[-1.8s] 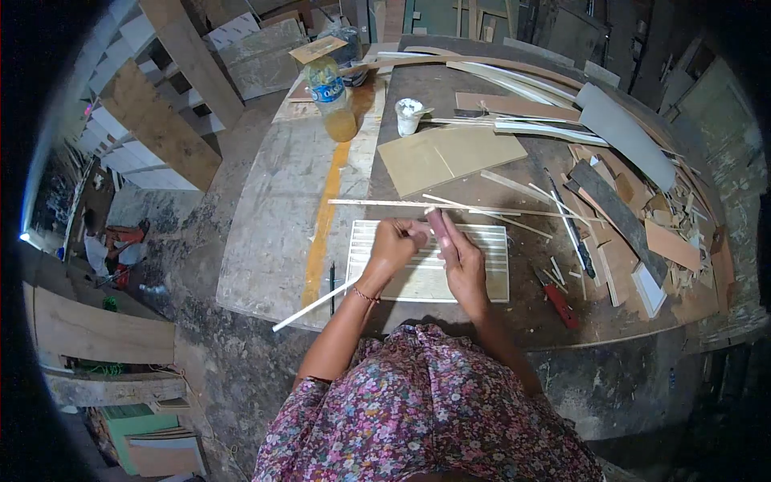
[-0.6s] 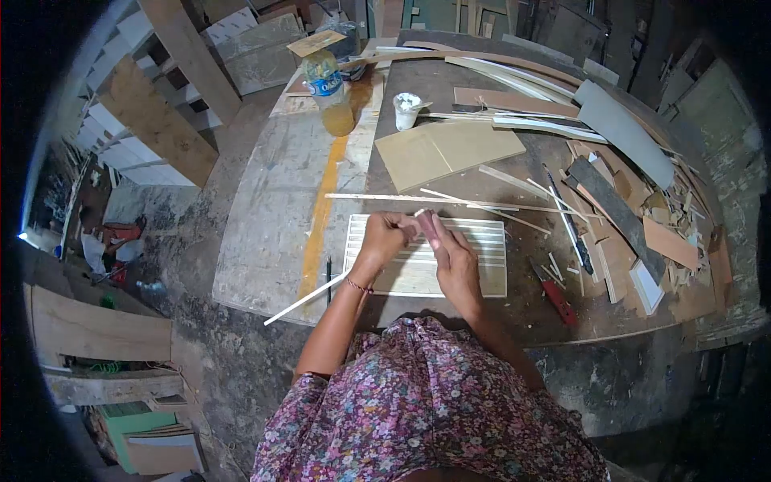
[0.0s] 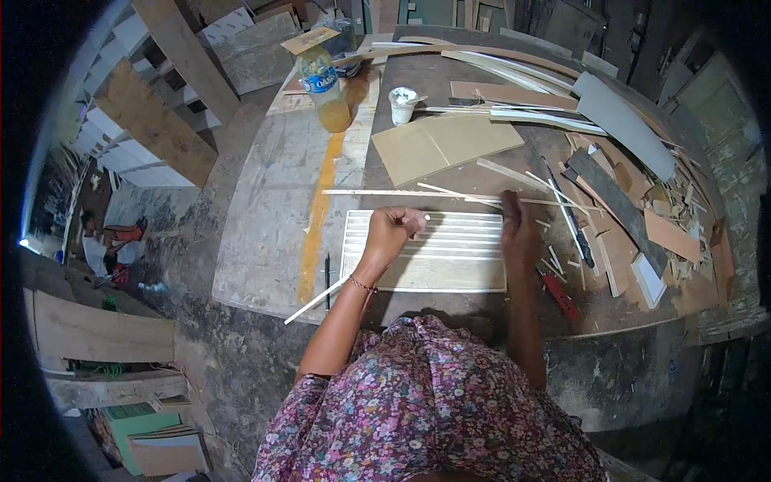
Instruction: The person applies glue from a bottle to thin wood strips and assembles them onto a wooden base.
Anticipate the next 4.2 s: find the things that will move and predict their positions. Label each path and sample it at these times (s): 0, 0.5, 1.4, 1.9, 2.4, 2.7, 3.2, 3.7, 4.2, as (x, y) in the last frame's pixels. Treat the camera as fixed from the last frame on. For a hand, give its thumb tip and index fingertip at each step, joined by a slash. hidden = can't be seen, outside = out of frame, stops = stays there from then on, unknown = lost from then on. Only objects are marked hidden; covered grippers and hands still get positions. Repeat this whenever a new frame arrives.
long thin wood strip: (352, 276) (382, 268) (419, 261) (421, 263) stops
reddish-brown sanding block: (510, 210) (524, 226) stops
left hand: (423, 222)/(423, 222) (465, 251)/(462, 246) (428, 288)/(423, 259) (425, 286)/(420, 261) (426, 287)/(422, 263) (425, 286)/(422, 262) (412, 288)/(396, 261) stops
right hand: (511, 212)/(518, 200) (474, 248)/(470, 253) (509, 256)/(507, 266) (504, 261)/(506, 268) (503, 264)/(508, 268) (503, 265)/(509, 267) (501, 265)/(508, 267) (507, 265)/(511, 264) (507, 267)/(509, 265)

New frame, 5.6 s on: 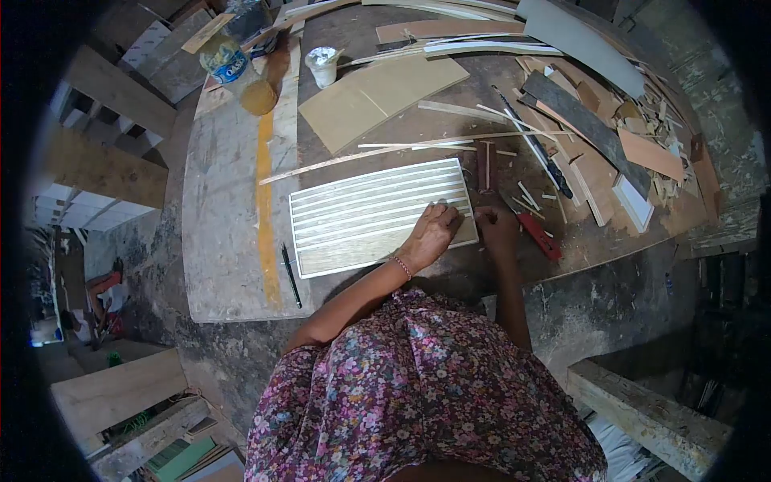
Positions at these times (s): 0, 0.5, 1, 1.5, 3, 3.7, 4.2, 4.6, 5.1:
long thin wood strip: (383, 229) (384, 228) (383, 230) (362, 234) (359, 162) (326, 154) (317, 153) (309, 104) (316, 104)
left hand: (449, 230)/(460, 217) (449, 229)/(460, 216) (446, 232)/(457, 219) (368, 263)/(348, 233) (297, 204)/(279, 198) (294, 150)/(279, 159) (293, 115)/(296, 105) (293, 74)/(293, 65) (307, 74)/(304, 66)
right hand: (477, 212)/(479, 210) (475, 215)/(479, 213) (475, 216)/(479, 214) (443, 206)/(456, 178) (454, 198)/(454, 195) (383, 201)/(384, 195) (367, 158)/(378, 142) (324, 53)/(338, 47) (325, 42)/(327, 41)

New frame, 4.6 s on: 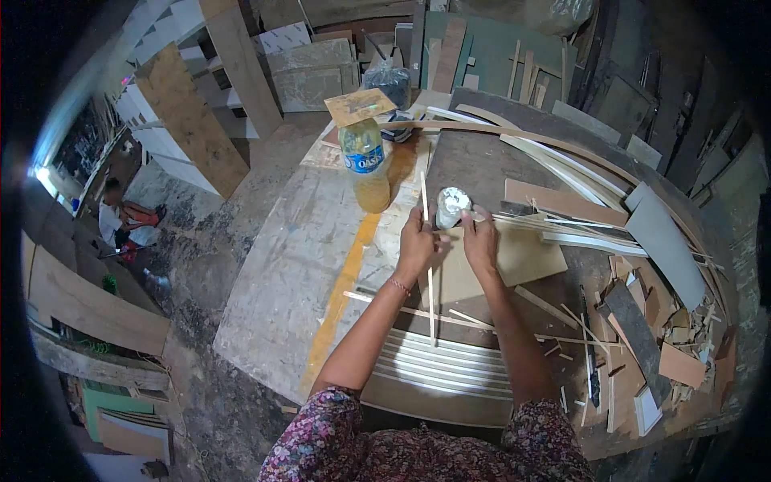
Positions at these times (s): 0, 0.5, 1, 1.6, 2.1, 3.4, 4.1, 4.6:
wooden glue spreader: (470, 212) (471, 204) (472, 210) (467, 210) (482, 205) (467, 197) (477, 195) (493, 197)
right hand: (465, 212)/(477, 207) (472, 202)/(472, 199) (474, 217)/(473, 203) (467, 217)/(465, 206) (486, 208)/(486, 200) (463, 196)/(466, 196) (473, 192)/(473, 193) (510, 196)/(503, 194)

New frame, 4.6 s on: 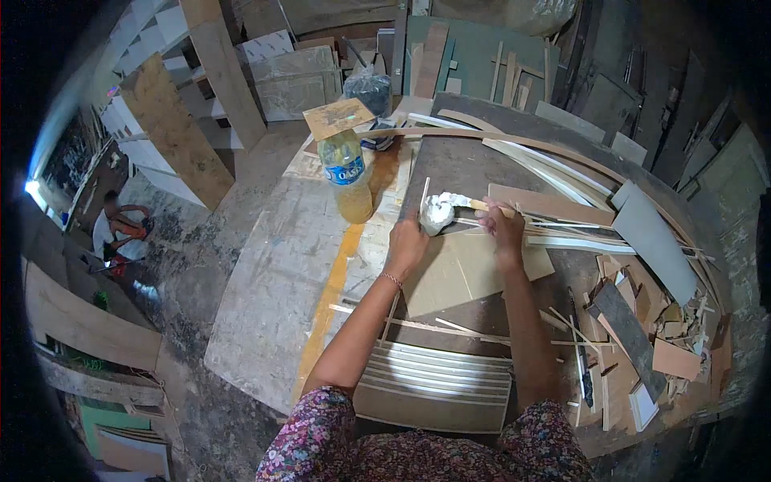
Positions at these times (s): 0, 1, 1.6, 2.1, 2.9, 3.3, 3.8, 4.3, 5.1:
long thin wood strip: (405, 259) (415, 270) (412, 273) (396, 316) (395, 350) (395, 364) (393, 384) stops
wooden glue spreader: (475, 205) (451, 212) (473, 211) (471, 239) (480, 261) (491, 268) (483, 295) (473, 318) (472, 324)
left hand: (422, 227)/(419, 215) (421, 225)/(425, 216) (423, 229)/(428, 221) (414, 257)/(422, 248) (414, 304)/(428, 287) (414, 328)/(430, 309) (413, 349)/(428, 329) (410, 346)/(416, 349) (417, 355)/(419, 357)
right hand: (492, 203)/(485, 201) (448, 214)/(449, 210) (483, 208)/(481, 207) (485, 242)/(479, 234) (502, 275)/(496, 263) (515, 284)/(509, 272) (504, 307)/(497, 291) (501, 334)/(491, 315) (497, 342)/(491, 320)

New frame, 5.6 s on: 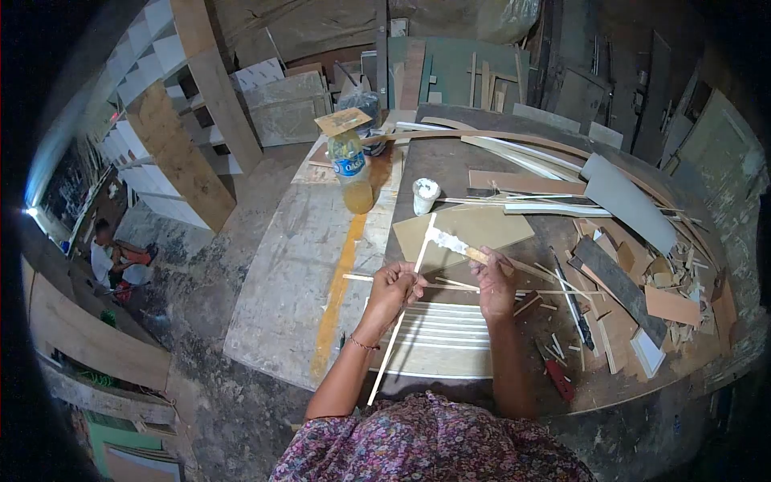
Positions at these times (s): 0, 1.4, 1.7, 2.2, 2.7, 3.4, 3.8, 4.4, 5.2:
long thin wood strip: (404, 306) (409, 306) (409, 304) (410, 303) (412, 307) (418, 310) (415, 306) (413, 309) (421, 302)
wooden glue spreader: (467, 251) (483, 241) (480, 249) (485, 239) (487, 239) (481, 249) (472, 260) (477, 245) (464, 259)
left hand: (413, 275)/(420, 271) (420, 278)/(423, 281) (417, 275)/(423, 277) (420, 280)/(425, 281) (422, 284)/(426, 285) (425, 284)/(429, 284) (421, 283)/(426, 282) (423, 286)/(427, 283) (428, 282)/(430, 285)
right hand: (495, 258)/(483, 249) (503, 252)/(495, 242) (501, 259)/(494, 249) (507, 248)/(497, 239) (505, 248)/(498, 239) (505, 256)/(497, 248) (495, 263)/(485, 257) (496, 248)/(489, 243) (490, 262)/(480, 256)

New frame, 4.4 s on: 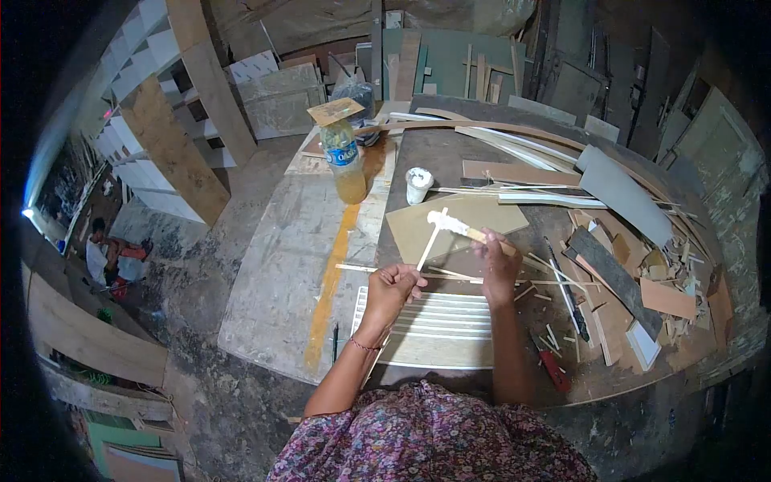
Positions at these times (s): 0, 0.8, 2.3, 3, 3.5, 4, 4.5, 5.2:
long thin wood strip: (405, 298) (413, 290) (419, 285) (410, 284) (413, 286) (410, 282) (407, 288) (414, 289)
wooden glue spreader: (470, 233) (457, 247) (453, 254) (467, 258) (472, 241) (465, 260) (460, 265) (464, 251)
right hand: (489, 236)/(481, 231) (482, 250)/(473, 244) (478, 260)/(471, 252) (490, 260)/(481, 255) (495, 248)/(484, 244) (482, 269)/(478, 260) (472, 273)/(471, 265) (483, 261)/(478, 251)

